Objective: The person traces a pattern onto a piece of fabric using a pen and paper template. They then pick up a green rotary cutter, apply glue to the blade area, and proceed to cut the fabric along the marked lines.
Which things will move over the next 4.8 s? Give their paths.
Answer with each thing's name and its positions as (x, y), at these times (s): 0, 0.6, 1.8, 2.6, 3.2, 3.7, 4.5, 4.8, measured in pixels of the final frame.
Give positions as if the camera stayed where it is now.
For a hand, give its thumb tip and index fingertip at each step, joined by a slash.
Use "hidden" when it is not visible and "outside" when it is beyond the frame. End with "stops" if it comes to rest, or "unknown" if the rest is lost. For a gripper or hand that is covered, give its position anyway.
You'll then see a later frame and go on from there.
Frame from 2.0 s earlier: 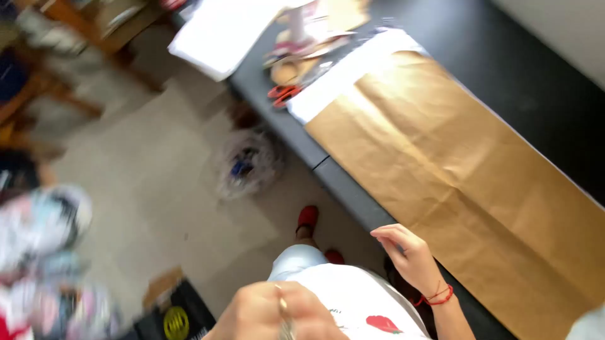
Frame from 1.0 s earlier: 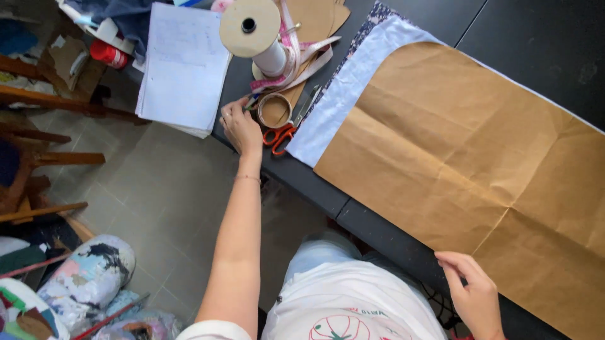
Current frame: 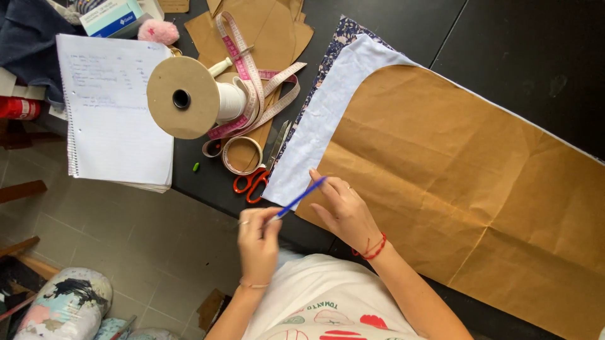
blue pen with white end: (300, 198) (432, 172) (378, 128) (381, 130) (321, 182) (344, 137) (437, 60) (486, 94)
pale blue-white fabric: (321, 121) (321, 121) (370, 63) (372, 62) (317, 120) stops
left hand: (278, 219)/(280, 213) (405, 197)/(405, 186) (389, 95)/(383, 83) (361, 42)/(367, 34) (370, 216)/(359, 208) (368, 211)/(363, 194) (370, 210)/(376, 178) (371, 211)/(379, 179)
right hand: (312, 205)/(310, 179) (417, 166)/(430, 156) (364, 121)/(374, 105) (366, 123)/(377, 105) (310, 189)/(309, 183) (336, 145)/(336, 139) (423, 54)/(426, 53) (478, 88)/(481, 86)

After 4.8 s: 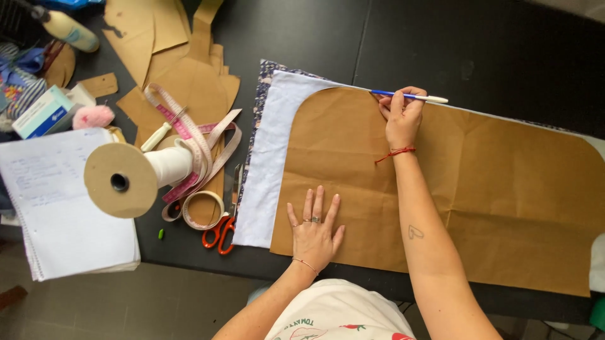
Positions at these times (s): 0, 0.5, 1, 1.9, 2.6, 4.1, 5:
brown paper pattern template: (444, 194) (444, 194) (444, 194) (444, 194) (444, 194) (470, 214) (403, 235)
blue pen with white end: (408, 95) (520, 179) (556, 214) outside outside (584, 295) (570, 306)
left hand: (342, 226)/(339, 196) (403, 227)/(433, 208) (487, 236)/(506, 216) (597, 243)/outside (586, 242)/outside outside/(436, 312) (379, 299)/(383, 292)
right hand: (400, 92)/(402, 90) (536, 176)/(543, 160) (571, 216)/(603, 207) outside outside (579, 305)/(581, 310) (443, 263)/(445, 244)

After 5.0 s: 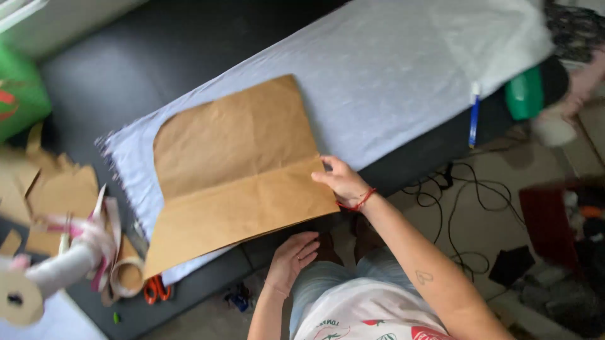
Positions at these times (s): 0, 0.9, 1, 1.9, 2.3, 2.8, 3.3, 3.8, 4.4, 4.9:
brown paper pattern template: (241, 179) (541, 325) outside outside outside outside hidden hidden hidden hidden
blue pen with white end: (475, 115) (475, 115) (475, 115) (475, 115) (475, 115) (475, 115) (475, 115) (475, 115) (475, 115) (489, 109)
green electric rotary cutter: (524, 93) (524, 93) (524, 93) (524, 93) (524, 93) (524, 93) (523, 92) (551, 92) (604, 147) (590, 150)
left hand: (303, 240)/(312, 232) (421, 261)/(425, 250) (451, 279)/(455, 268) outside outside (509, 229)/(504, 214) (440, 138)/(440, 128) (445, 122)/(442, 123) (445, 124)/(438, 126) (475, 126)/(466, 124)
right hand: (307, 174)/(315, 158) outside outside outside outside (550, 250)/(543, 240) (513, 106)/(549, 79) (545, 95)/(557, 64) (604, 141)/(585, 135) (590, 151)/(568, 143)

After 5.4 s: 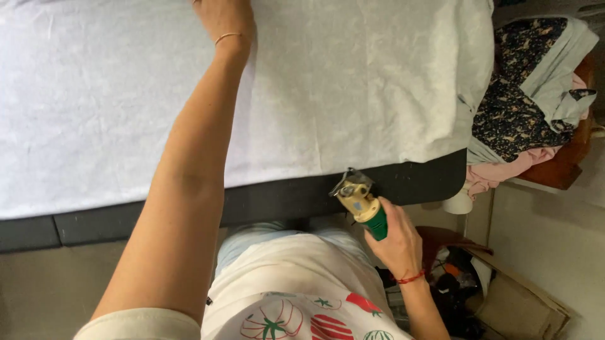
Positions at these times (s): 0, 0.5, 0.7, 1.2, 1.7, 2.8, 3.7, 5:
blue pen with white end: (305, 91) outside outside outside outside outside hidden hidden
green electric rotary cutter: (365, 206) (407, 211) (432, 226) (432, 230) (419, 218) (16, 248) outside outside
left hand: (230, 8)/outside (345, 186)/(350, 178) (369, 194)/(367, 162) (369, 202)/(384, 169) (329, 169)/(334, 136) outside outside outside
right hand: (367, 231)/(380, 199) (386, 221)/(423, 206) (411, 224)/(448, 215) (413, 232)/(449, 218) (399, 231)/(434, 204) outside outside outside

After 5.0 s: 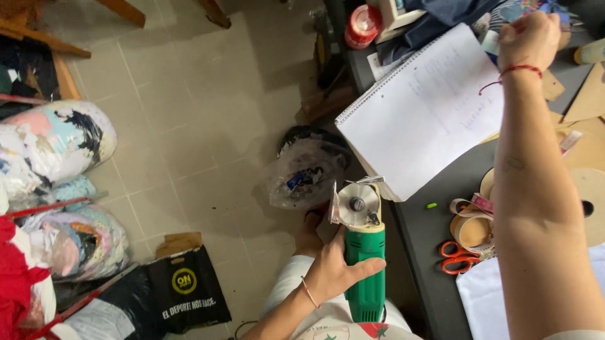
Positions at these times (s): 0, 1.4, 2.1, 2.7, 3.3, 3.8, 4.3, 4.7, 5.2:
green electric rotary cutter: (363, 250) outside outside outside outside outside outside outside outside
left hand: (380, 261)/(366, 228) outside/(401, 310) outside/(399, 330) outside/(400, 320) outside/(403, 325) outside/(401, 323) outside/(395, 321) outside/(400, 318) outside/(397, 321)
right hand: (511, 28)/(514, 24) outside outside outside outside outside outside outside outside

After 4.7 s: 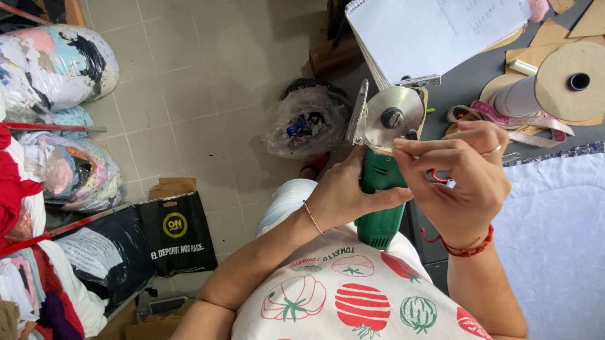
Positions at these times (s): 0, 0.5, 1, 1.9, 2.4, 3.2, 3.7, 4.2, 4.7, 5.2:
green electric rotary cutter: (384, 170) (389, 168) (390, 171) (393, 172) (394, 168) (398, 172) stops
thin metal pin: hidden (419, 151) (422, 148) (428, 142) (456, 114) (460, 132) (459, 136) (435, 153) (428, 160) (443, 158)
left hand: (404, 194)/(388, 159) (408, 194)/(384, 160) (405, 199)/(387, 165) (411, 200)/(384, 157) (414, 198)/(385, 151) (419, 204)/(388, 165) stops
right hand: (401, 143)/(416, 171) (431, 147)/(440, 169) (416, 165)/(434, 187) (455, 139)/(444, 143) (477, 117)/(497, 119) (476, 135)/(498, 147) (474, 137)/(491, 157) (453, 153)/(470, 158) (437, 164)/(468, 187) (456, 158)/(476, 184)

